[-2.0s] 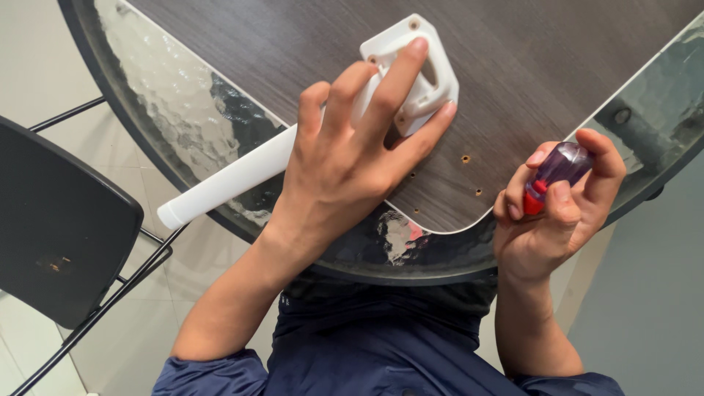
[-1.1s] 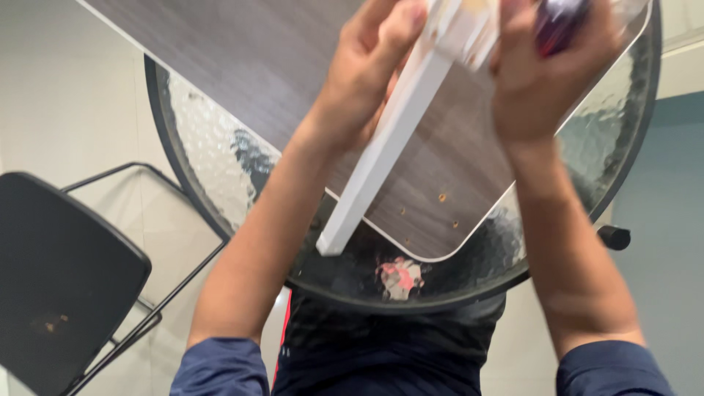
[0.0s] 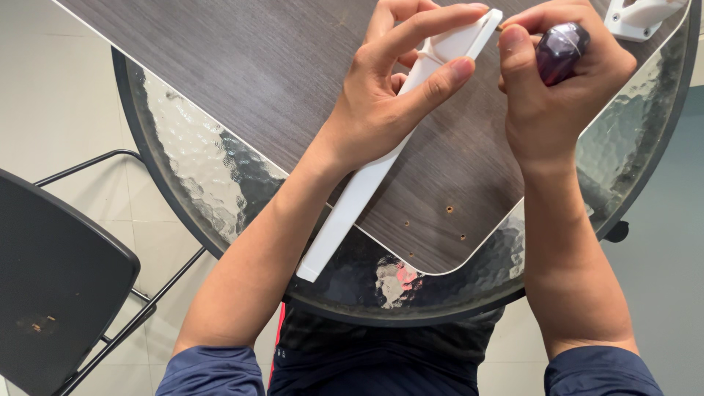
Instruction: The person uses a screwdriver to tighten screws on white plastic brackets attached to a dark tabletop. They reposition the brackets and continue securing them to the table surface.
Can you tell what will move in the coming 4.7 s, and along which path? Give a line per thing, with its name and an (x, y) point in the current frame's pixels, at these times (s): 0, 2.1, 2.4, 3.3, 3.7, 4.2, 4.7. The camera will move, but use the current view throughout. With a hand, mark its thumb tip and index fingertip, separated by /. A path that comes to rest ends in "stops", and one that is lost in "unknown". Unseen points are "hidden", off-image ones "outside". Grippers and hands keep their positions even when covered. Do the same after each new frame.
white plastic table leg with bracket: (387, 161) (382, 155) (382, 159) (400, 205) (399, 196) (414, 190) (433, 165)
stubby purple and red screwdriver: (560, 53) (518, 60) (511, 61) (501, 88) (514, 73) (487, 92) (513, 66)
small brass screw: (499, 29) hidden hidden (449, 95) (459, 79) (444, 56) (405, 35)
left hand: (466, 76)/(468, 31) (443, 29)/(443, 46) (439, 41)/(440, 52) (443, 74)/(436, 71) (443, 84)/(445, 76) (434, 68)/(428, 50) (398, 44)/(391, 36)
right hand: (511, 21)/(513, 43) (479, 29)/(496, 69) (466, 37)/(483, 49) (449, 87)/(459, 60) (467, 64)/(477, 59) (423, 117)/(447, 39) (462, 75)/(492, 1)

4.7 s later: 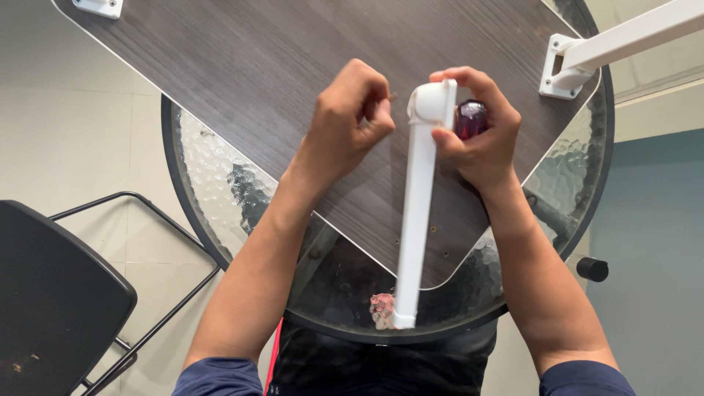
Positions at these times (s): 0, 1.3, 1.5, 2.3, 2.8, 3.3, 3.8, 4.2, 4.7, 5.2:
white plastic table leg with bracket: (418, 196) (413, 85) stops
stubby purple and red screwdriver: (471, 119) (563, 184) stops
left hand: (388, 103)/(382, 97) (415, 249)/(422, 241) (415, 249)/(424, 242) (421, 246)/(427, 240) (418, 250)/(434, 244) (422, 251)/(433, 241) (425, 249)/(445, 229) (419, 242)/(442, 223) (421, 242)/(436, 233) (412, 239)/(419, 242)
right hand: (435, 125)/(451, 77) (538, 165)/(557, 146) (540, 165)/(558, 147) (550, 167)/(556, 152) (557, 168)/(557, 154) (561, 169)/(556, 154) (561, 170)/(556, 155) (561, 167)/(554, 154) stops

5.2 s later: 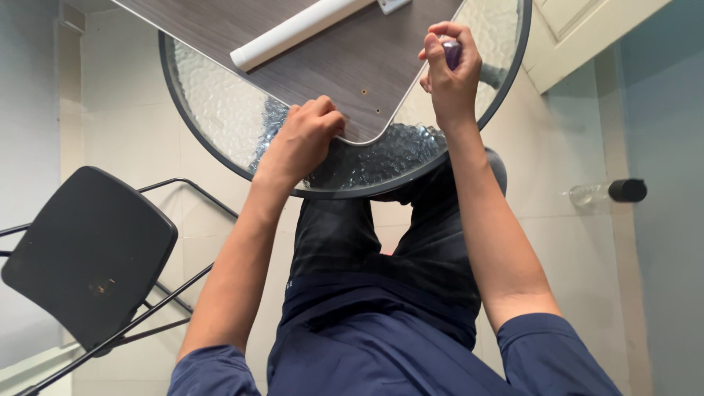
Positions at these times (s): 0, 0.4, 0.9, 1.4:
left hand: (336, 128)/(341, 128) (331, 126)/(342, 120) (340, 109)/(324, 110) (293, 128)/(295, 119)

